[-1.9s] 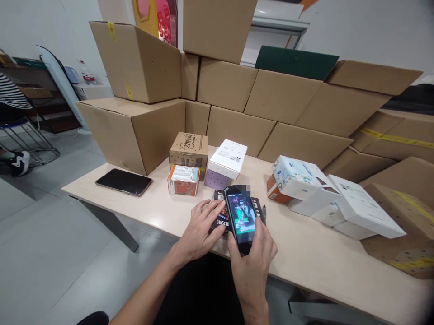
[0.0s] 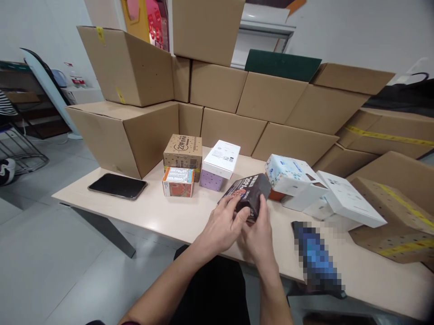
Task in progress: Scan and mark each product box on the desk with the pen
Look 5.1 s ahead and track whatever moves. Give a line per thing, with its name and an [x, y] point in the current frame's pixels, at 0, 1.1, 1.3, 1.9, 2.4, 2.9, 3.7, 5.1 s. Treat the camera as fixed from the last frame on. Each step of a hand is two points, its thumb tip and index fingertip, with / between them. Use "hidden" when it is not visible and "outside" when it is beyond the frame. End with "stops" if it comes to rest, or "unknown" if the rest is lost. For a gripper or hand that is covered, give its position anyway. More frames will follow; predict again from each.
dark brown 20% box: [250, 194] [238, 171] stops
blue and white Manhua tissue pack: [289, 175] [285, 173] [284, 174] [229, 211] [230, 208] [231, 208] [230, 212] [228, 211]
black pen: [258, 210] [258, 210] [258, 210] [258, 210] [258, 210] [258, 210] [258, 210] [266, 202]
left hand: [246, 207]/[245, 192] [230, 217]/[231, 205] [228, 216]/[230, 206] [201, 201]/[207, 195] [208, 204]/[209, 196] [207, 210]/[204, 192] [202, 205]/[201, 202] [215, 221]/[222, 214]
right hand: [241, 210]/[260, 193] [276, 174]/[299, 172] [288, 178]/[305, 173] [239, 227]/[244, 208] [249, 224]/[253, 211] [251, 224]/[258, 208] [259, 224]/[249, 223] [262, 196]/[267, 199]

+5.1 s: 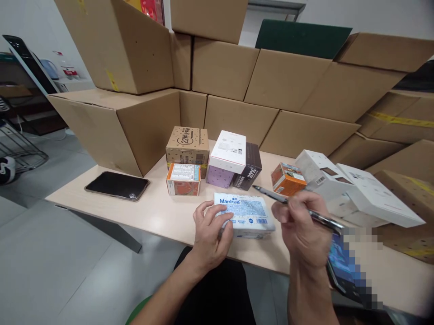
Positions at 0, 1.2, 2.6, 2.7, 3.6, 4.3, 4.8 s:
black handheld scanner: [346, 263] [346, 263] [346, 263] [337, 259] [258, 232] [249, 224] [249, 223]
blue and white Manhua tissue pack: [244, 215] [234, 215] [248, 215] [248, 215] [233, 213] [230, 210] [230, 209]
black pen: [298, 209] [255, 208] [271, 206] stops
left hand: [227, 224]/[236, 217] [228, 225]/[235, 220] [233, 224]/[240, 215] [232, 224]/[238, 212] [225, 219]/[232, 212] [226, 221]/[233, 206] [226, 221]/[234, 205]
right hand: [288, 199]/[293, 202] [234, 198]/[236, 206] [298, 230]/[306, 213] [314, 247]/[343, 236] [245, 247]/[274, 226] [236, 235]/[264, 218] [236, 236]/[263, 219]

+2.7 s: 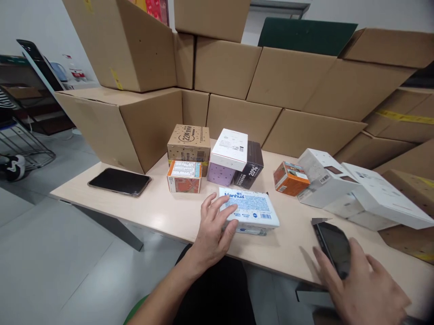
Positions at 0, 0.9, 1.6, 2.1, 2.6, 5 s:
black handheld scanner: [341, 259] [260, 231] [249, 222] [249, 220] [252, 223] hidden
blue and white Manhua tissue pack: [248, 211] [233, 208] [230, 206] [230, 205] [231, 205] hidden
left hand: [232, 220]/[238, 208] [225, 216]/[232, 208] [226, 218]/[233, 202] [226, 217]/[234, 201] [226, 218]/[233, 200] [222, 213]/[221, 198]
right hand: [317, 246]/[347, 236] [245, 244]/[275, 223] [236, 232]/[264, 215] [235, 233]/[263, 215] [239, 234]/[271, 219] unknown

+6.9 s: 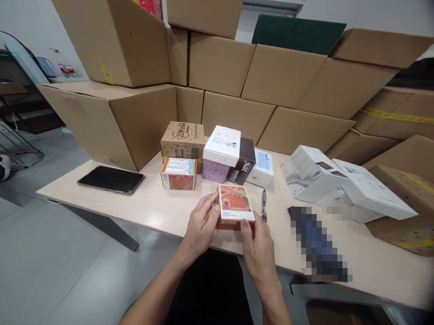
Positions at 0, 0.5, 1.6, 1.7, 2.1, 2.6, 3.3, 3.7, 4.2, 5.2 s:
black pen: [264, 206] [264, 206] [264, 206] [264, 206] [264, 196] [279, 202] [272, 193] [256, 194] [254, 194] [254, 210]
left hand: [218, 205]/[221, 191] [213, 205]/[216, 193] [232, 223]/[223, 190] [238, 234]/[225, 189] [235, 230]/[223, 186] [233, 230]/[216, 185] [229, 222]/[226, 206] [228, 219]/[229, 209] [228, 218]/[230, 210] [225, 214]/[229, 205]
right hand: [244, 221]/[245, 209] [220, 221]/[242, 205] [254, 214]/[254, 212] [256, 213]/[254, 215] [256, 207]/[253, 199] [273, 204]/[277, 195] [252, 185]/[247, 189] [237, 191]/[234, 200] [235, 193]/[232, 201] [262, 209]/[249, 195]

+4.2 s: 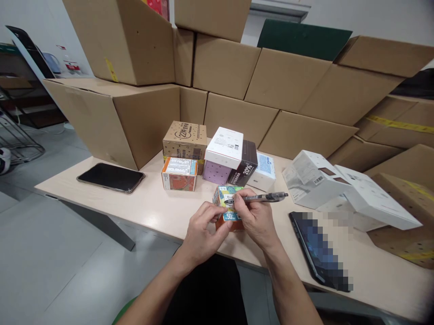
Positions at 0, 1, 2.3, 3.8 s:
black handheld scanner: [319, 250] [319, 250] [288, 240] [240, 220]
black pen: [258, 198] [255, 214] [255, 226] hidden
orange box with colorful top: [231, 207] [235, 207] [237, 208] [220, 198]
left hand: [229, 221]/[231, 213] [226, 217]/[229, 208] [228, 218]/[230, 208] [221, 217]/[225, 199]
right hand: [236, 196]/[233, 203] [263, 213]/[250, 198] [276, 248]/[316, 237] [227, 233]/[260, 215]

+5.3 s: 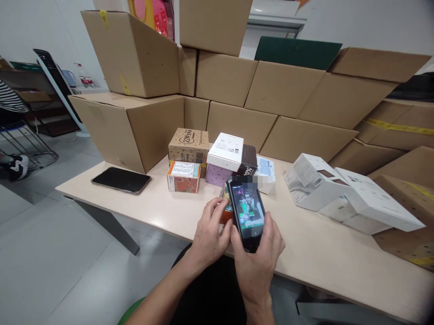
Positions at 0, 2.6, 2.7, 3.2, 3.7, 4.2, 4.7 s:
black handheld scanner: [246, 212] [313, 245] stops
orange box with colorful top: [227, 205] [271, 161] stops
white Super Meal box: [315, 182] [309, 182] [310, 182] [347, 180] [232, 236] [215, 218] [219, 218]
left hand: [228, 220]/[230, 199] [223, 224]/[233, 209] [223, 224]/[233, 209] [223, 223]/[232, 210] [177, 217]/[189, 202] [185, 223]/[179, 203] [184, 240]/[186, 216]
right hand: [234, 227]/[268, 212] [302, 165]/[324, 159] [308, 168]/[334, 162] [353, 188]/[392, 179] [268, 217]/[261, 207] [262, 217]/[255, 205] [236, 257]/[254, 234]

